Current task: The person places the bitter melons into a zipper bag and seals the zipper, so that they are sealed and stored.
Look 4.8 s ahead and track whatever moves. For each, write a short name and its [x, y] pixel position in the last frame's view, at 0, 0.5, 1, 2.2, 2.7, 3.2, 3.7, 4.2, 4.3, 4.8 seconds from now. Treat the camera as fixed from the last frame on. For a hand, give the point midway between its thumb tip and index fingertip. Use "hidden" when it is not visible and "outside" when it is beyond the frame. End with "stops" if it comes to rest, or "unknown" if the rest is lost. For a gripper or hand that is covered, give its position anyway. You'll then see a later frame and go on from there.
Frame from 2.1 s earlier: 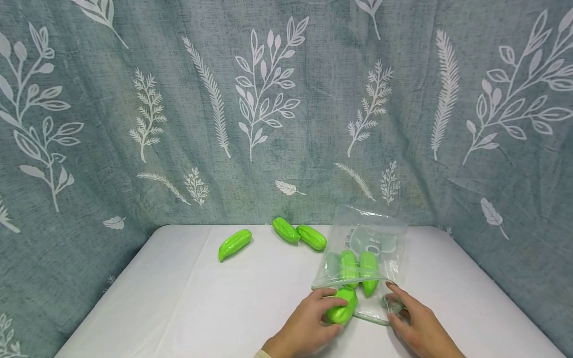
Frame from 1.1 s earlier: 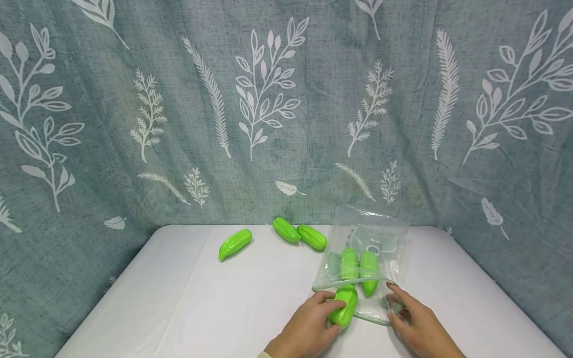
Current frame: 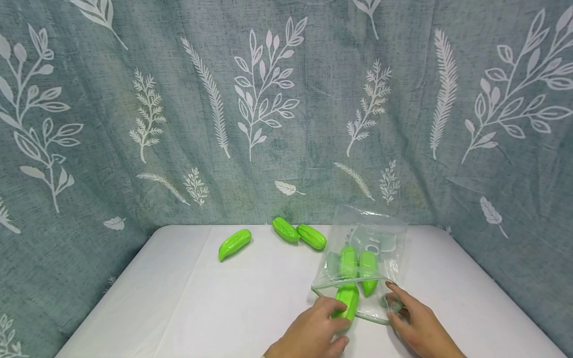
green bitter melon: [346, 303] [347, 299] [346, 294] [345, 286] [345, 283] [345, 279] [346, 277] [347, 275] [347, 275] [345, 270]
green bitter melon: [348, 265] [348, 260] [348, 256] [349, 252] [349, 250] [351, 248] [350, 248] [351, 246] stops
left hand: [354, 325] [355, 328] [356, 325] [355, 311] [356, 307] [358, 307] [368, 320] [366, 317] [366, 317] [364, 311]

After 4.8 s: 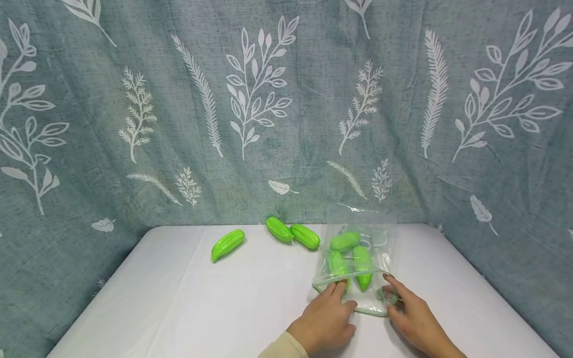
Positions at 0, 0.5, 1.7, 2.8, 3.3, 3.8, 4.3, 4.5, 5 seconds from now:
left hand: [357, 310] [353, 305] [276, 268] [227, 238] [220, 239] [223, 240] [227, 239] stops

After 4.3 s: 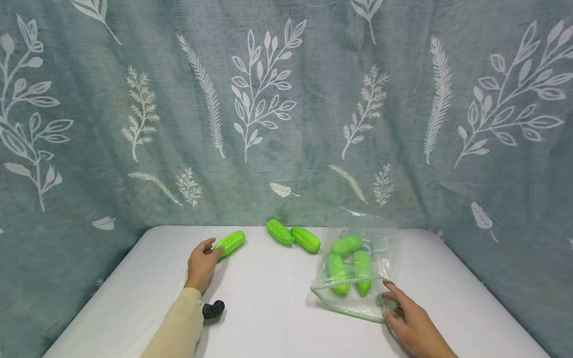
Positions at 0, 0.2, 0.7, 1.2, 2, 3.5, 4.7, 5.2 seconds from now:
green bitter melon: [228, 245] [228, 245] [228, 244] [222, 244] [221, 241] [232, 245] [255, 261] [264, 267]
left hand: [228, 240] [230, 241] [231, 242] [224, 241] [223, 241] [234, 245] [258, 260] [266, 266]

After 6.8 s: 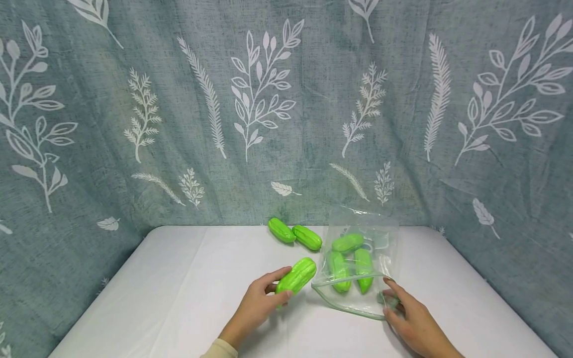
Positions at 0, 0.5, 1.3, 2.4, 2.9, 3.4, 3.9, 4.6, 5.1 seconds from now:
green bitter melon: [295, 277] [304, 279] [314, 287] [327, 306] [327, 309] [330, 312] stops
left hand: [299, 275] [306, 278] [315, 287] [325, 307] [327, 309] [333, 314] [335, 313] [336, 315] [343, 328]

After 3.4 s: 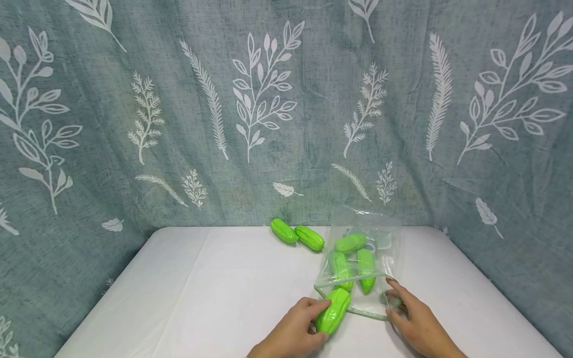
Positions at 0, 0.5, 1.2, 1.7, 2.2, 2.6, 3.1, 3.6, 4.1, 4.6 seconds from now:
green bitter melon: [341, 271] [341, 271] [341, 271] [341, 271] [344, 268] [345, 265] [345, 259] [344, 255] stops
green bitter melon: [332, 312] [332, 311] [334, 312] [336, 310] [341, 305] [344, 301] [345, 294] [346, 288] stops
left hand: [335, 314] [338, 313] [339, 314] [346, 328] [350, 327] [355, 323] [356, 316] [360, 312] [361, 312] [360, 333]

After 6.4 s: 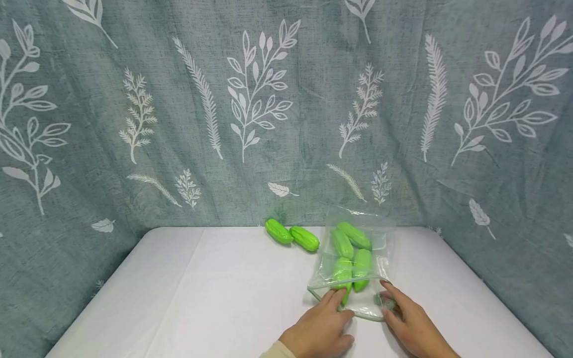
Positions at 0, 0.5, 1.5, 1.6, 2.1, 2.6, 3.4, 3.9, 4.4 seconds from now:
left hand: [356, 322] [359, 321] [345, 315] [340, 311] [320, 292] [301, 274] [294, 266] [295, 261] [292, 254]

